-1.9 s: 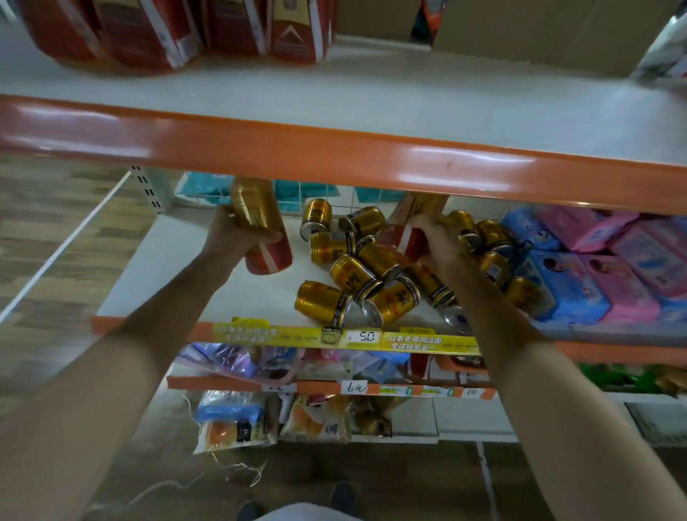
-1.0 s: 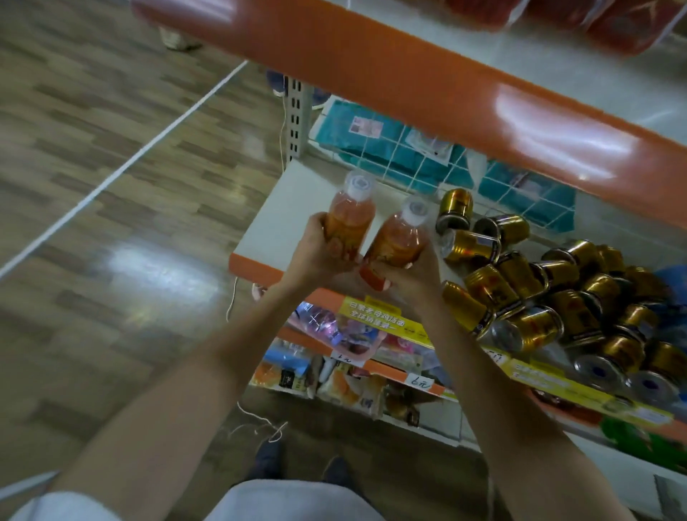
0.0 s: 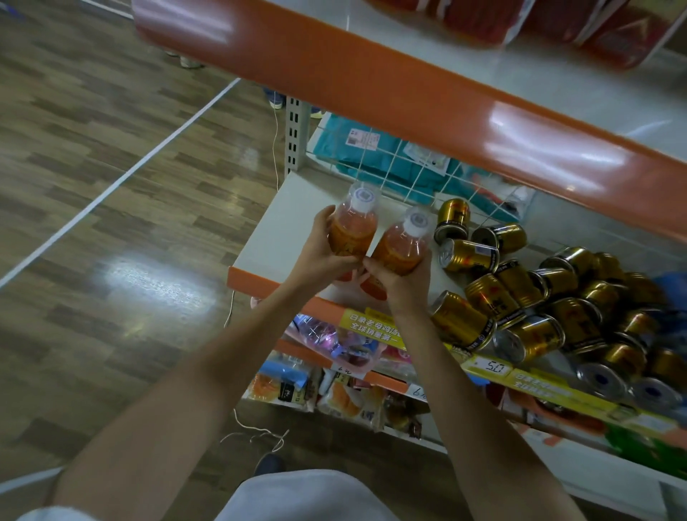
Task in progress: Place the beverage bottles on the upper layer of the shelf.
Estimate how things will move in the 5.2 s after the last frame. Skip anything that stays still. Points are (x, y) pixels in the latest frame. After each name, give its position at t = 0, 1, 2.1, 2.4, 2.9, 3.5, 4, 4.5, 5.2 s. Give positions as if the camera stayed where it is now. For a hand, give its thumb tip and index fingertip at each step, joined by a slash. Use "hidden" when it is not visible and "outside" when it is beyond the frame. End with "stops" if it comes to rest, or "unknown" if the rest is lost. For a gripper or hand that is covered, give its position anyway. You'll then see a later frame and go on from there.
orange drink bottle: (352, 228) (351, 239) (429, 362) (490, 377) outside hidden outside outside outside
orange drink bottle: (397, 252) (413, 259) (551, 410) (611, 427) outside hidden outside outside outside
left hand: (366, 262)/(343, 212) (361, 271)/(348, 235) (471, 406)/(430, 330) (552, 425)/(539, 335) unknown
right hand: (365, 263)/(404, 240) (383, 271)/(422, 247) (490, 401)/(555, 361) (535, 415)/(597, 371) outside unknown

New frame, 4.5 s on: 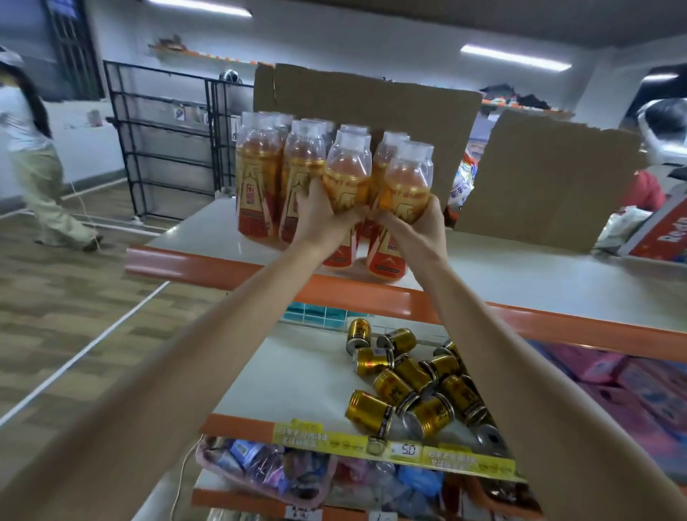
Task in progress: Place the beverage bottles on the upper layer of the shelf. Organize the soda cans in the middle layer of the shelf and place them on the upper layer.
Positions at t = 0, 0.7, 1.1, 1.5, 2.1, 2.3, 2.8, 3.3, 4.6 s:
orange drink bottle: (346, 196) (342, 195) (346, 194) (344, 192) (348, 192) (348, 190) (336, 243) stops
orange drink bottle: (400, 209) (394, 208) (387, 203) (387, 200) (390, 199) (391, 200) (376, 246) stops
left hand: (373, 208)/(334, 186) (351, 249)/(327, 196) (354, 243)/(334, 207) (355, 238)/(336, 199) (349, 235)/(335, 199) (348, 234)/(335, 198) (358, 218)/(343, 210) (374, 397)/(367, 388) (363, 431)/(369, 380)
right hand: (376, 215)/(407, 201) (376, 236)/(407, 208) (370, 233)/(394, 206) (370, 228)/(391, 201) (368, 226)/(390, 207) (369, 226)/(398, 213) (411, 257)/(434, 243) (444, 416)/(448, 411) (406, 411)/(408, 400)

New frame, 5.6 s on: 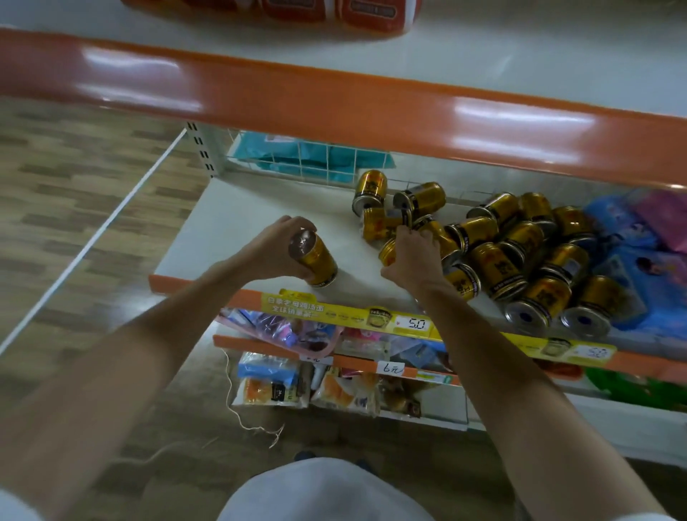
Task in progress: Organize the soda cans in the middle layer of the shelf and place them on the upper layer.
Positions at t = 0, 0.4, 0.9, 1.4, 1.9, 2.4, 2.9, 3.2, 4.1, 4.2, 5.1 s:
gold soda can: (313, 258) (319, 263) (319, 262) (321, 264) (321, 263) (321, 264) (320, 264) (321, 262) (305, 253) (306, 255) (432, 304)
gold soda can: (392, 252) (380, 253) (376, 261) (372, 263) (367, 260) (364, 257) (361, 260) (361, 259) (352, 259) (351, 261) (493, 314)
left hand: (317, 287)/(316, 239) (321, 284)/(318, 240) (316, 284)/(321, 239) (327, 285)/(322, 243) (325, 283)/(322, 244) (324, 282)/(324, 244) (324, 284)/(322, 243) (333, 290)/(321, 245) (317, 273)/(314, 237) (318, 276)/(316, 240) (434, 329)/(444, 270)
right hand: (383, 266)/(400, 235) (367, 266)/(387, 221) (362, 274)/(385, 234) (374, 279)/(368, 233) (348, 266)/(374, 233) (350, 265)/(382, 244) (356, 277)/(365, 234) (345, 276)/(366, 238) (333, 275)/(352, 241) (334, 279)/(347, 244) (462, 339)/(480, 274)

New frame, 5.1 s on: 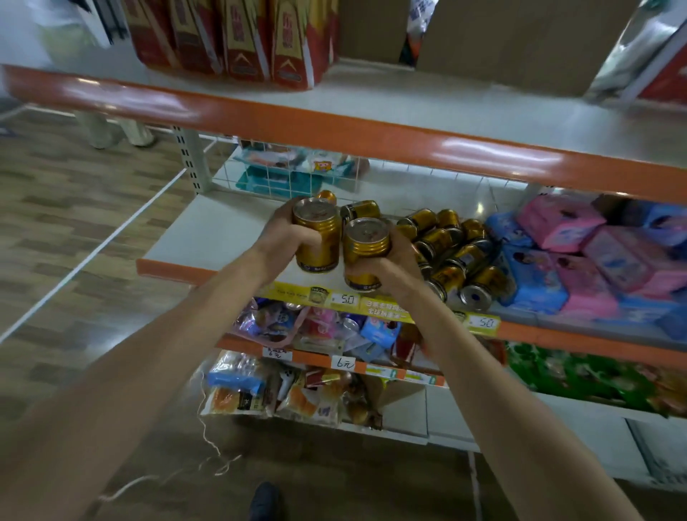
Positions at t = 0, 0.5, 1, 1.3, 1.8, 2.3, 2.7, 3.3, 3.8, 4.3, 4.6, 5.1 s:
gold soda can: (317, 234) (356, 129) (363, 40) (373, 16) (405, 12) (406, 20) (407, 36) (406, 39) (405, 43) (404, 50) stops
gold soda can: (366, 252) (415, 162) (441, 74) (449, 51) (458, 35) (455, 42) (446, 52) (443, 50) stops
left hand: (319, 251)/(330, 220) (357, 153)/(367, 118) (370, 49)/(387, 20) (381, 25)/(397, 0) (422, 12)/outside (418, 22)/(423, 6) (423, 39)/(426, 25) (417, 50)/(403, 16) (412, 51)/(398, 24) (405, 48)/(390, 45) (397, 71)/(383, 59) (398, 104)/(385, 84)
right hand: (346, 269)/(358, 228) (395, 188)/(401, 128) (417, 91)/(426, 30) (424, 64)/(435, 10) (440, 38)/(449, 6) (434, 45)/(450, 17) (428, 57)/(444, 29) (427, 59)/(456, 30) (427, 59)/(454, 34) (443, 43)/(467, 40) (450, 66)/(466, 51) (455, 122)/(474, 97)

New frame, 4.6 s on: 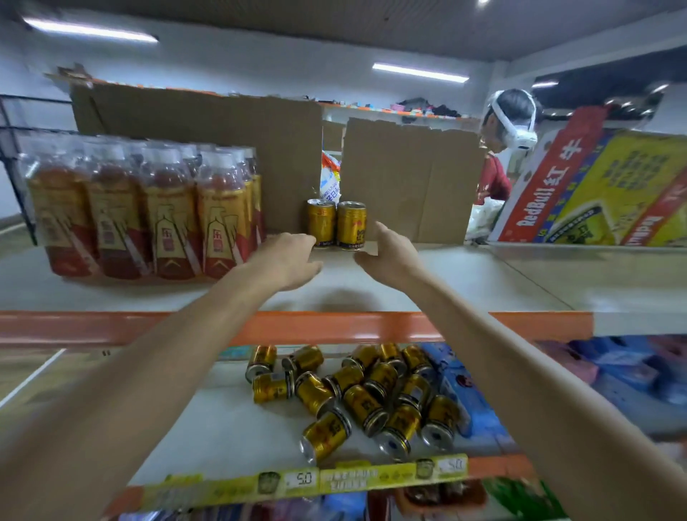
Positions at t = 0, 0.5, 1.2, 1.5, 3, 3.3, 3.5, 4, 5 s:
gold soda can: (325, 435) (325, 435) (325, 435) (325, 435) (331, 434) (289, 427) (238, 425) (188, 430) (186, 430)
gold soda can: (273, 387) (273, 387) (273, 387) (273, 387) (273, 387) (273, 387) (273, 387) (270, 387) (253, 407)
left hand: (319, 260)/(305, 248) (325, 301)/(311, 279) (297, 440)/(279, 442) (277, 497)/(258, 495) (323, 460)/(321, 425) (279, 452)/(289, 415) (236, 447)/(240, 403) (183, 448)/(189, 409) (188, 449)/(191, 405)
right hand: (362, 254)/(371, 240) (378, 309)/(387, 284) (391, 456)/(381, 422) (376, 517)/(370, 479) (361, 416)/(372, 393) (351, 413)/(352, 384) (318, 414)/(316, 389) (282, 402)/(282, 373) (237, 427)/(256, 391)

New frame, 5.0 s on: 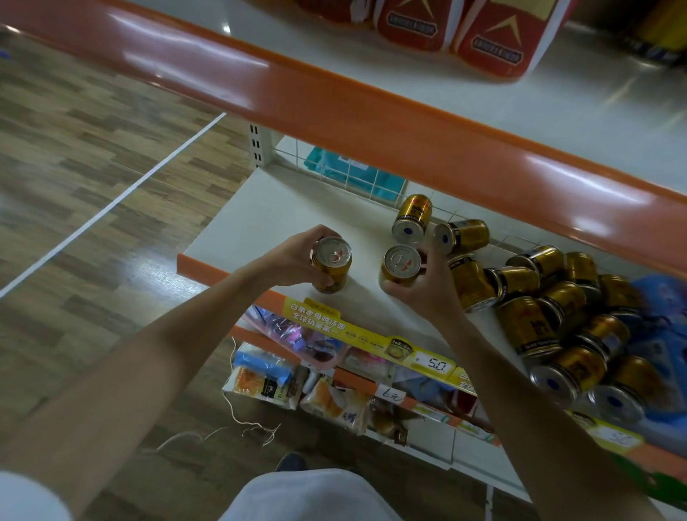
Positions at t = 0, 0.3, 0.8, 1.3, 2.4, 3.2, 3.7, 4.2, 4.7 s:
gold soda can: (331, 263) (331, 264) (330, 267) (335, 266) (339, 259) (432, 331) outside outside outside
gold soda can: (400, 269) (399, 280) (404, 279) (402, 279) (405, 280) (502, 333) outside outside outside
left hand: (331, 284)/(345, 244) (332, 286)/(342, 247) (339, 283)/(326, 233) (356, 289)/(325, 248) (352, 278)/(339, 241) (451, 359)/(438, 311) outside/(645, 433) outside unknown
right hand: (382, 284)/(410, 253) (381, 291)/(409, 255) (385, 293)/(418, 266) (388, 301)/(413, 266) (377, 289)/(415, 269) (480, 349)/(525, 326) outside outside unknown

